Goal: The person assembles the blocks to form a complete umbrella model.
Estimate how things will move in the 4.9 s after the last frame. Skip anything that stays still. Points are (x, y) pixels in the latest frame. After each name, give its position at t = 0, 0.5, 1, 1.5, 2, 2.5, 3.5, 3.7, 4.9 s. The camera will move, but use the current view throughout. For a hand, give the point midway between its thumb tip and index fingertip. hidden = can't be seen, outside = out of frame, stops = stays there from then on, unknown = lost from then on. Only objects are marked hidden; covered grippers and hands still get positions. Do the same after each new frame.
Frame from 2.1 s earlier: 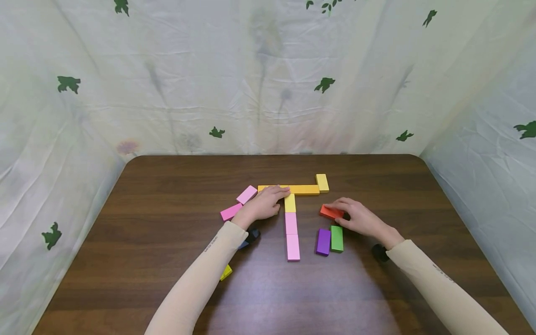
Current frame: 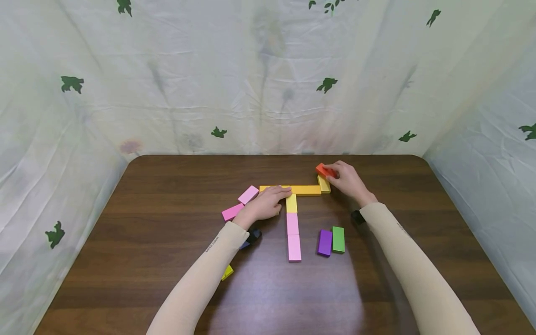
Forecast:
red block: (326, 171) (323, 168) (319, 165) stops
right hand: (317, 172) (314, 168) (311, 164) (309, 164) (311, 167) (315, 168) (314, 169) (315, 169) (316, 202)

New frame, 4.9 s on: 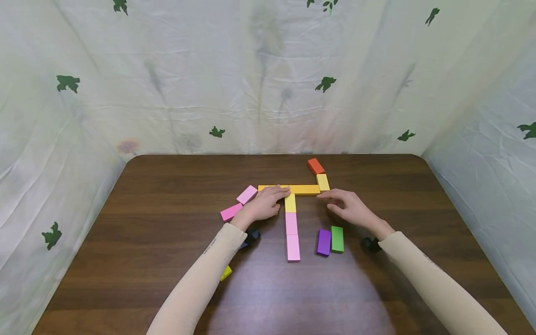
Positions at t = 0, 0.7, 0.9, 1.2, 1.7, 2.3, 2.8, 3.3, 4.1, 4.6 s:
purple block: (323, 243) (323, 243) (323, 243) (323, 242) (323, 239) (324, 236) (322, 235) (319, 228) (317, 222) (316, 208)
right hand: (315, 202) (313, 230) (314, 234) (313, 232) (313, 226) (317, 228) (316, 227) (314, 223) (312, 221) (312, 208)

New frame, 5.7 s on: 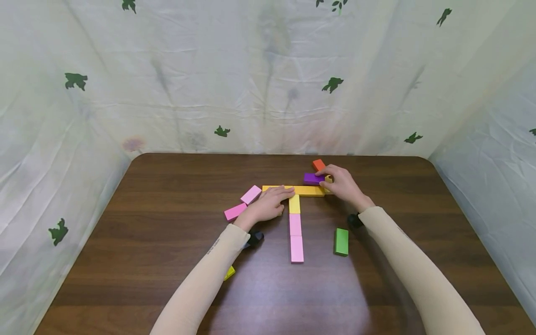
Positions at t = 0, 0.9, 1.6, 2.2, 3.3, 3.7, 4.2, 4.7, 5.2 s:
purple block: (314, 179) (306, 169) (302, 167) (302, 167) (301, 158) stops
right hand: (310, 179) (301, 168) (298, 165) (301, 170) (302, 165) (304, 164) (306, 164) stops

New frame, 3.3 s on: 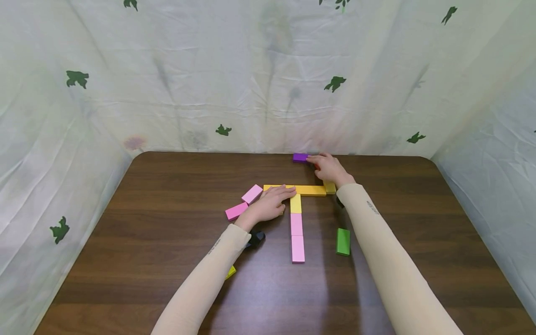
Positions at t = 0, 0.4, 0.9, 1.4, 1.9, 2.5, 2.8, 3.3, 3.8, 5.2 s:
right hand: (303, 164) (305, 163) (307, 163) (307, 163) (311, 164) (306, 164) (307, 163) (314, 165) (313, 169) (296, 192)

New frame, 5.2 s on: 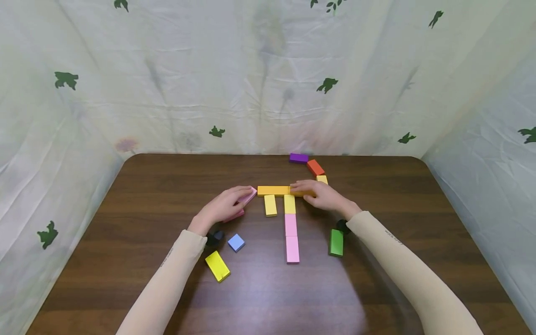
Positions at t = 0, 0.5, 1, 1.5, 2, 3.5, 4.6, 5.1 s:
light pink block: (248, 196) (246, 194) (244, 189) (244, 186) (245, 186) (268, 168) (279, 164) (279, 159)
left hand: (243, 196) (238, 195) (238, 191) (238, 186) (239, 185) (260, 166) (271, 168) (273, 169)

